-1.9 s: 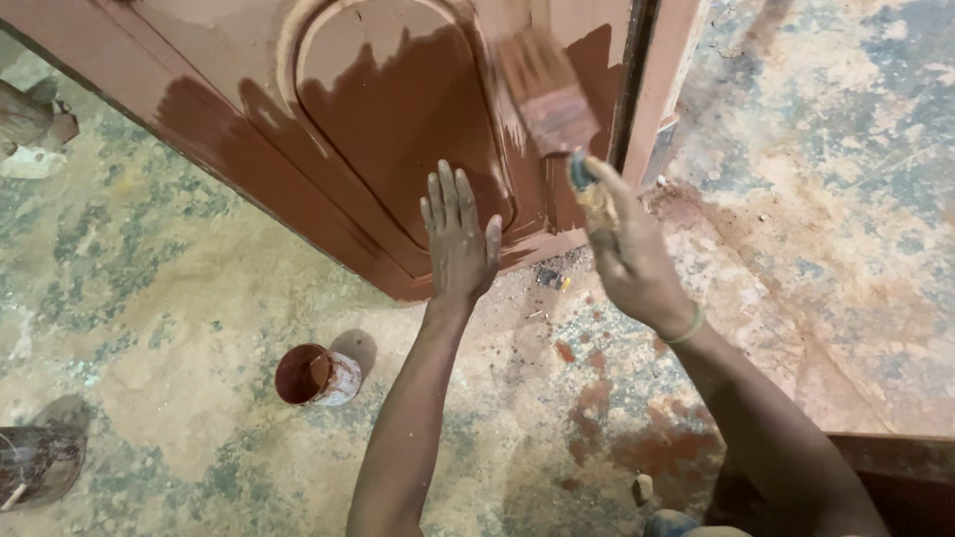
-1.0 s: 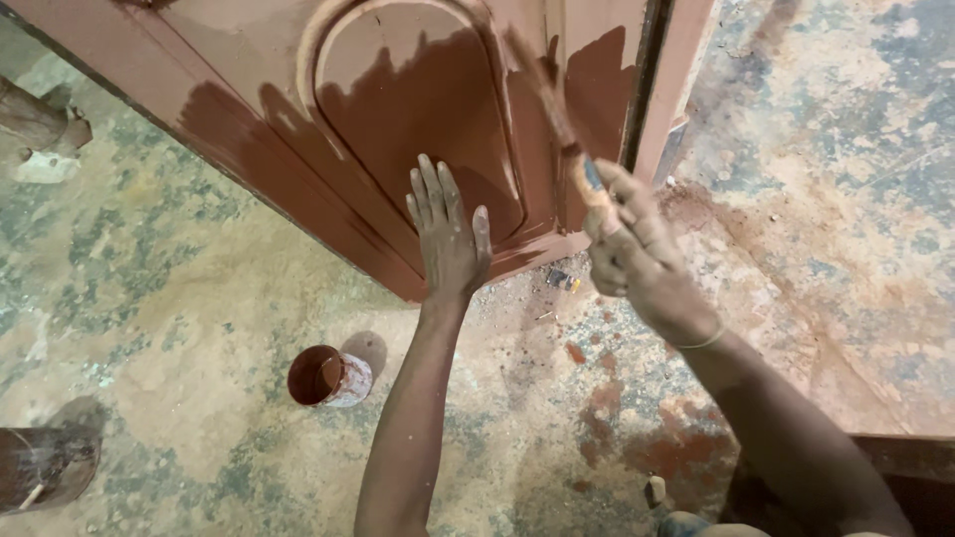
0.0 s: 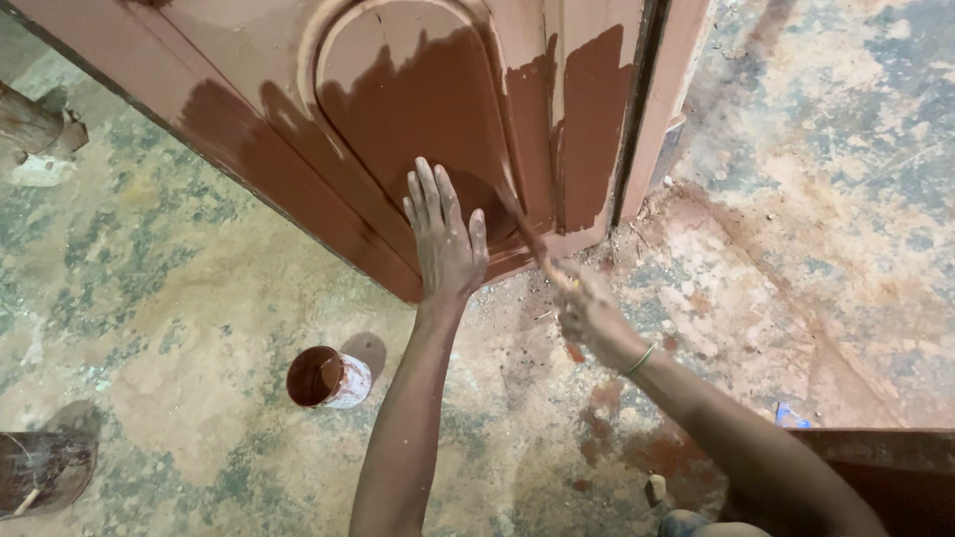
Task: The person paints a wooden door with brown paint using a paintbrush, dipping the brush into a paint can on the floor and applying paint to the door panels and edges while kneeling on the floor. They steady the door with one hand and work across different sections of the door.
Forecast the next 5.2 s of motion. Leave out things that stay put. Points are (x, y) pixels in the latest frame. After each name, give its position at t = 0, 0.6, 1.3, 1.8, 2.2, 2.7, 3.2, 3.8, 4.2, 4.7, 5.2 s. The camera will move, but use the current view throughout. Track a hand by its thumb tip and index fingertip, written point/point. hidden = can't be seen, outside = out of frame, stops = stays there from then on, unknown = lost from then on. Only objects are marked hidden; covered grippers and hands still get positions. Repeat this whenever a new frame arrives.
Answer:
wide paintbrush with wooden handle: (537, 246) (556, 151) (596, 92) (586, 269) (642, 84) (573, 224) (555, 1) (509, 188) (409, 63) (431, 208) (439, 164)
left hand: (477, 206)/(436, 161) (479, 206)/(438, 161) (489, 206)/(448, 158) (500, 207)/(461, 157) (512, 203)/(472, 151) (497, 193)/(454, 141) (473, 173)/(422, 117) (443, 173)/(389, 120) (376, 180)/(312, 131) (310, 177)/(236, 127) (314, 136)/(230, 83)
right hand: (567, 281)/(551, 262) (595, 240)/(580, 187) (627, 192)/(622, 137) (606, 301)/(597, 279) (674, 185)/(662, 129) (592, 269)/(581, 238) (591, 135)/(580, 59) (540, 225)/(520, 208) (464, 174)/(449, 111) (464, 242)/(442, 219) (495, 214)/(467, 209)

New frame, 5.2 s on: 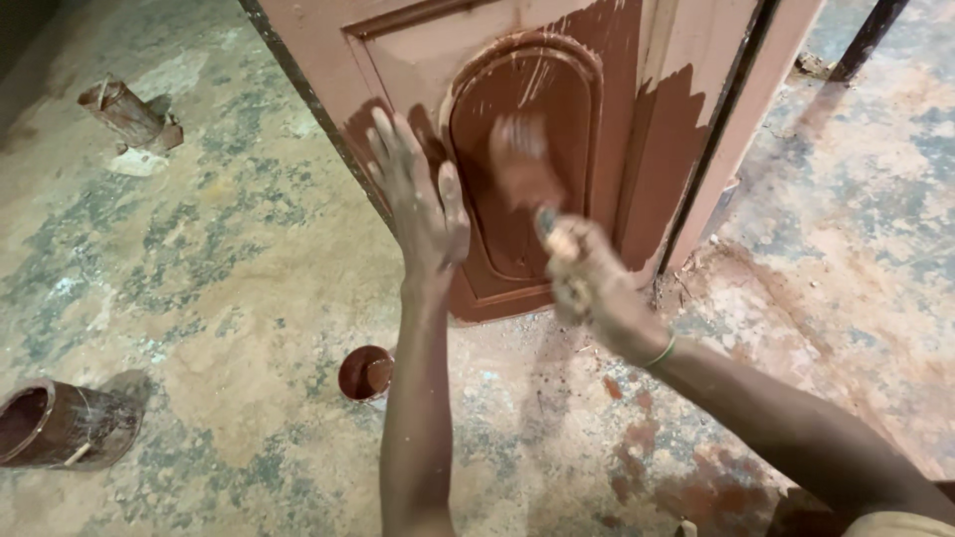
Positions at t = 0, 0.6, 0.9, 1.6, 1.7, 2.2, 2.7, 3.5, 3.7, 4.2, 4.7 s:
wide paintbrush with wooden handle: (534, 191) (701, 61) (492, 219) (474, 177) (474, 248) (575, 84) (486, 216) (469, 188) (441, 217) (451, 264) (484, 152)
left hand: (440, 154)/(385, 106) (422, 173)/(372, 127) (415, 171)/(362, 124) (396, 183)/(347, 137) (393, 181)/(342, 133) (398, 184)/(350, 138) (409, 183)/(360, 136) (373, 178)/(317, 132) (341, 181)/(288, 140) (317, 194)/(266, 155) (332, 190)/(281, 150)
right hand: (577, 239)/(551, 233) (709, 153)/(712, 89) (519, 289)/(510, 263) (513, 258)/(501, 219) (500, 290)/(484, 267) (597, 176)/(584, 119) (534, 241)/(506, 232) (474, 267)/(492, 199) (437, 289)/(460, 224) (436, 311)/(461, 268) (473, 238)/(503, 163)

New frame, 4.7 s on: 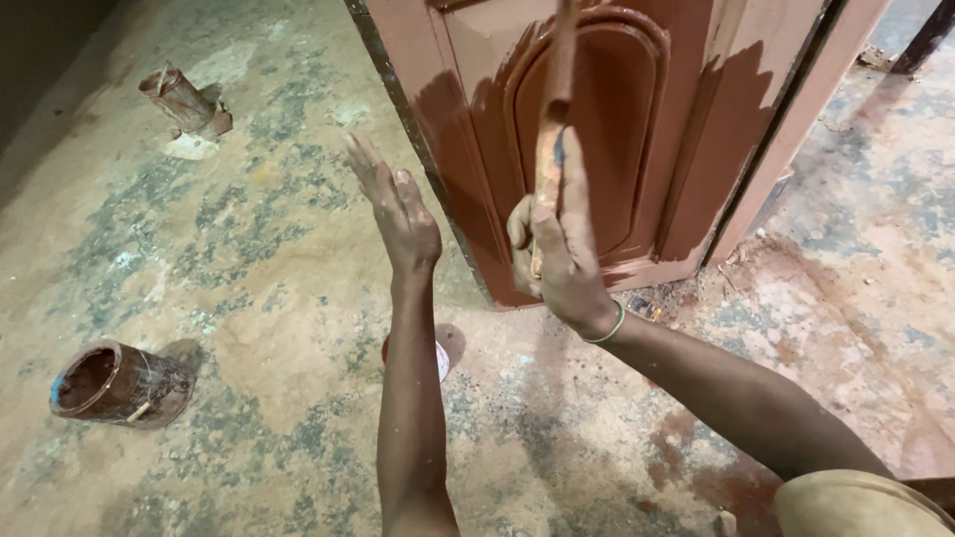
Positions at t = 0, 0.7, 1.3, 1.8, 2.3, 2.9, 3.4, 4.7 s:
wide paintbrush with wooden handle: (554, 122) (606, 84) (483, 228) (484, 64) (500, 278) (461, 121) (475, 54) (524, 264)
left hand: (397, 162)/(352, 122) (395, 160)/(356, 126) (388, 158)/(356, 123) (392, 159)/(369, 128) (385, 155)/(360, 119) (390, 155)/(365, 122) (387, 157)/(364, 122) (415, 155)/(384, 121)
right hand: (538, 206)/(570, 134) (609, 159)/(627, 87) (500, 289)/(489, 230) (525, 161)/(504, 65) (518, 291)/(500, 262) (496, 191)/(486, 118) (530, 116)/(510, 52) (540, 314)/(532, 269)

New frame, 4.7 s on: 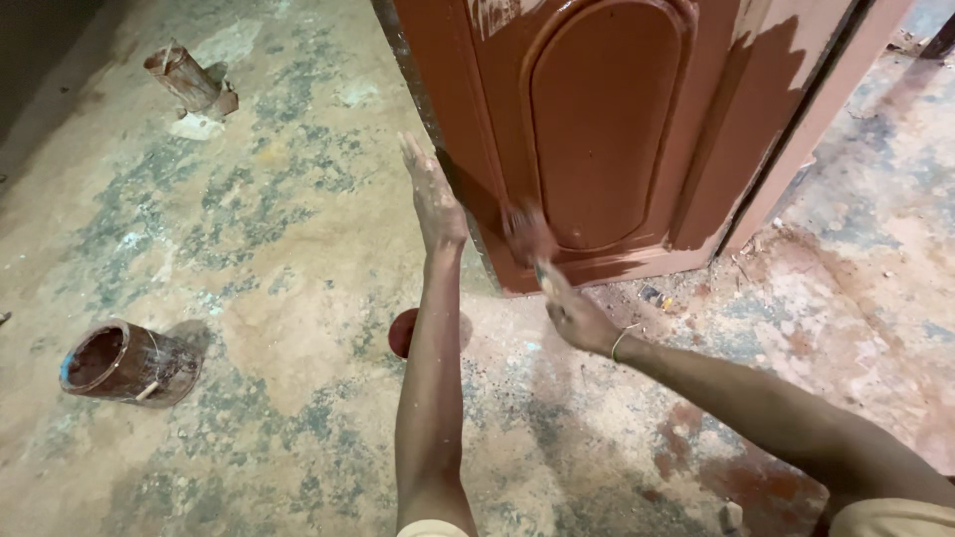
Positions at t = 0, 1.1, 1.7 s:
wide paintbrush with wooden handle: (534, 251) (602, 262) (621, 176)
left hand: (427, 134)/(395, 99) (532, 141)/(493, 92) (554, 155)/(517, 104)
right hand: (550, 302)/(543, 256) (602, 294)/(593, 279) (623, 242)/(629, 208)

